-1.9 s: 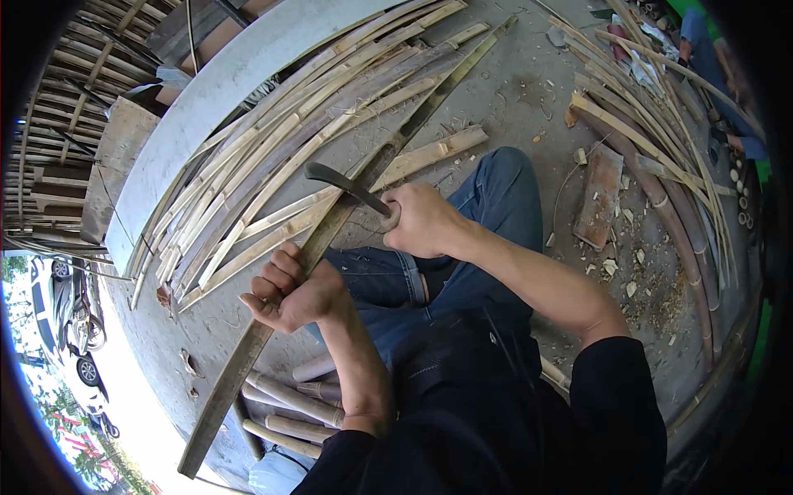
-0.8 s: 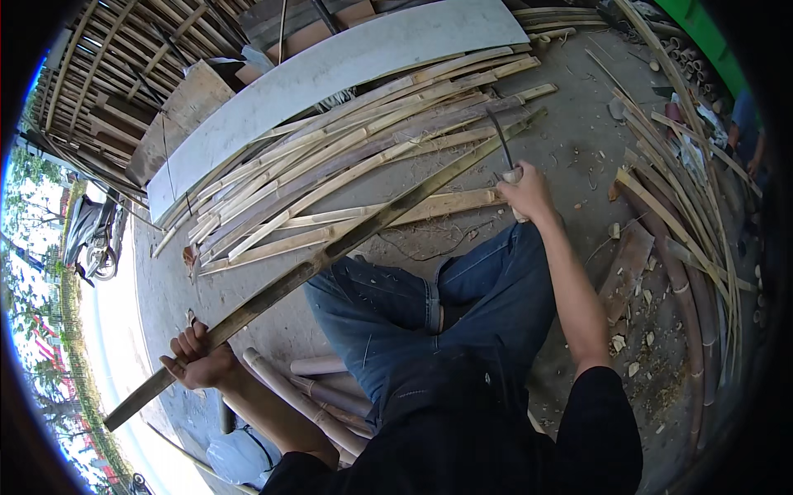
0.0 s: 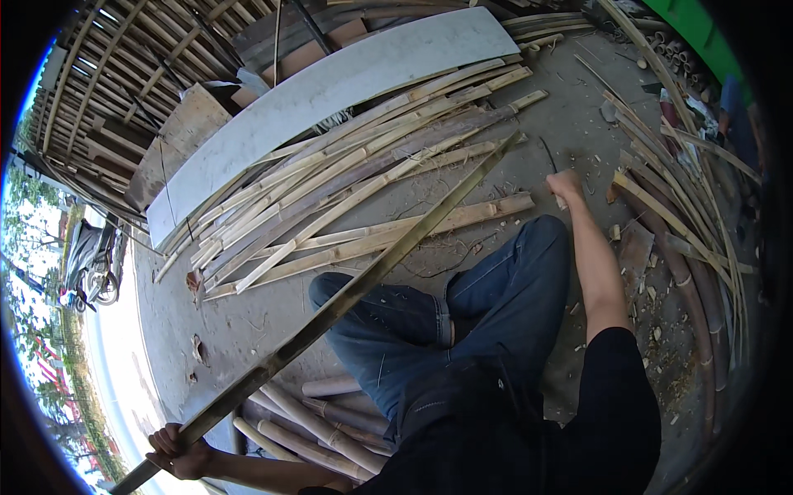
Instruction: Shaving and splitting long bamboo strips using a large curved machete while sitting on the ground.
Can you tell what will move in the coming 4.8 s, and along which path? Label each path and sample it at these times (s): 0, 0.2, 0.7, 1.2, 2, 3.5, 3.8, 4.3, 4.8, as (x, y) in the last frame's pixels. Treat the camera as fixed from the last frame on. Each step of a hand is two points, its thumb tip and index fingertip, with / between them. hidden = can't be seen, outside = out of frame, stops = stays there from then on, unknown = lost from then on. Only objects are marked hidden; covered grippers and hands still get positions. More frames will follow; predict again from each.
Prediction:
long greenish bamboo strip: (332, 312) (321, 310) (324, 289) (323, 353) (332, 341) (316, 292) (353, 240) (312, 6) (129, 234)
curved machete with wooden handle: (554, 170) (507, 165) (433, 204) (549, 176) (488, 185) (496, 184) (538, 148) (499, 111) (385, 33)
left hand: (147, 452)/(168, 456) (139, 444)/(159, 449) (140, 431)/(159, 438) (140, 494)/outside (144, 489)/(156, 481) (162, 417)/(180, 407) (188, 345)/(200, 341) (286, 173)/(191, 134) (41, 237)/(68, 238)
right hand: (540, 185)/(544, 186) (506, 191)/(512, 177) (453, 218)/(457, 214) (545, 193)/(551, 190) (497, 209)/(502, 194) (478, 191)/(471, 187) (513, 135)/(509, 133) unknown

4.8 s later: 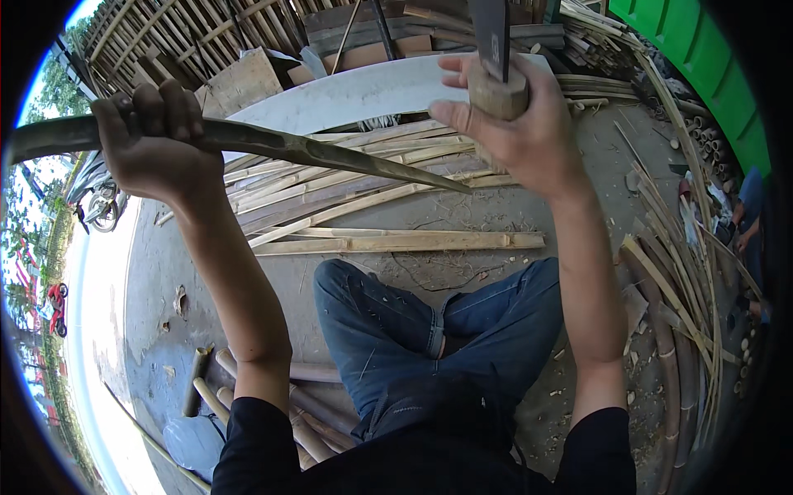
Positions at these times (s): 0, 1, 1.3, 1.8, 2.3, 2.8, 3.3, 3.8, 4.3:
long greenish bamboo strip: (204, 132) (340, 274) (347, 272) (365, 283) (363, 276) (357, 291) (349, 286) (346, 283) (341, 298)
curved machete with wooden handle: (494, 56) (467, 274) (449, 278) (492, 234) (445, 273) (497, 251) (387, 284) (414, 270) (405, 293)
left hand: (109, 93)/(140, 107) (227, 288)/(239, 261) (225, 297)/(241, 276) (240, 304)/(255, 331) (205, 315)/(216, 342) (181, 330)/(192, 354) (187, 323)/(197, 348) (208, 317)/(219, 341) (203, 331)/(219, 358)
right hand: (446, 115)/(461, 78) (458, 297)/(463, 275) (446, 306)/(451, 285) (489, 256)/(500, 250) (456, 289)/(464, 272) (491, 254)/(482, 257) (409, 303)/(418, 283) (426, 291)/(436, 277) (436, 302)/(443, 286)

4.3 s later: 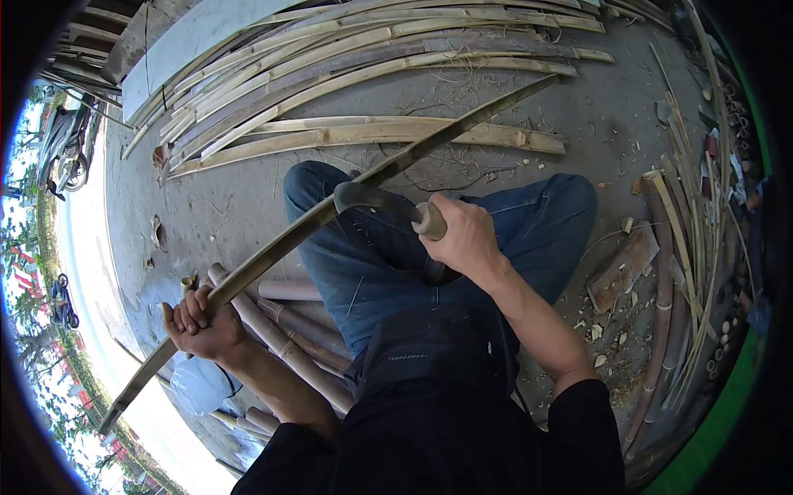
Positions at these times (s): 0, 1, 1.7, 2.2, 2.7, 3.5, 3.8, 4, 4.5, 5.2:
long greenish bamboo strip: (315, 219) (317, 202) (304, 199) (300, 210) (296, 211) (267, 233) (270, 222) (275, 231) (271, 241) (272, 258)
curved machete with wooden handle: (396, 205) (518, 121) (473, 108) (418, 153) (458, 127) (424, 145) (416, 135) (484, 116) (435, 138) (478, 120)
left hand: (162, 305)/(187, 332) (126, 332)/(144, 358) (125, 316)/(138, 340) (118, 332)/(133, 357) (120, 335)/(135, 360) (101, 360)/(115, 385) (111, 351)/(122, 374) (105, 364)/(116, 386) (103, 366)/(112, 386) (98, 385)/(108, 406)
right hand: (435, 218)/(445, 198) (507, 150)/(516, 143) (466, 143)/(477, 128) (451, 179)/(456, 161) (469, 160)/(476, 150) (447, 167)/(453, 153) (443, 164)/(446, 145) (485, 154)/(491, 142) (458, 161)/(462, 147) (488, 148)/(495, 141)

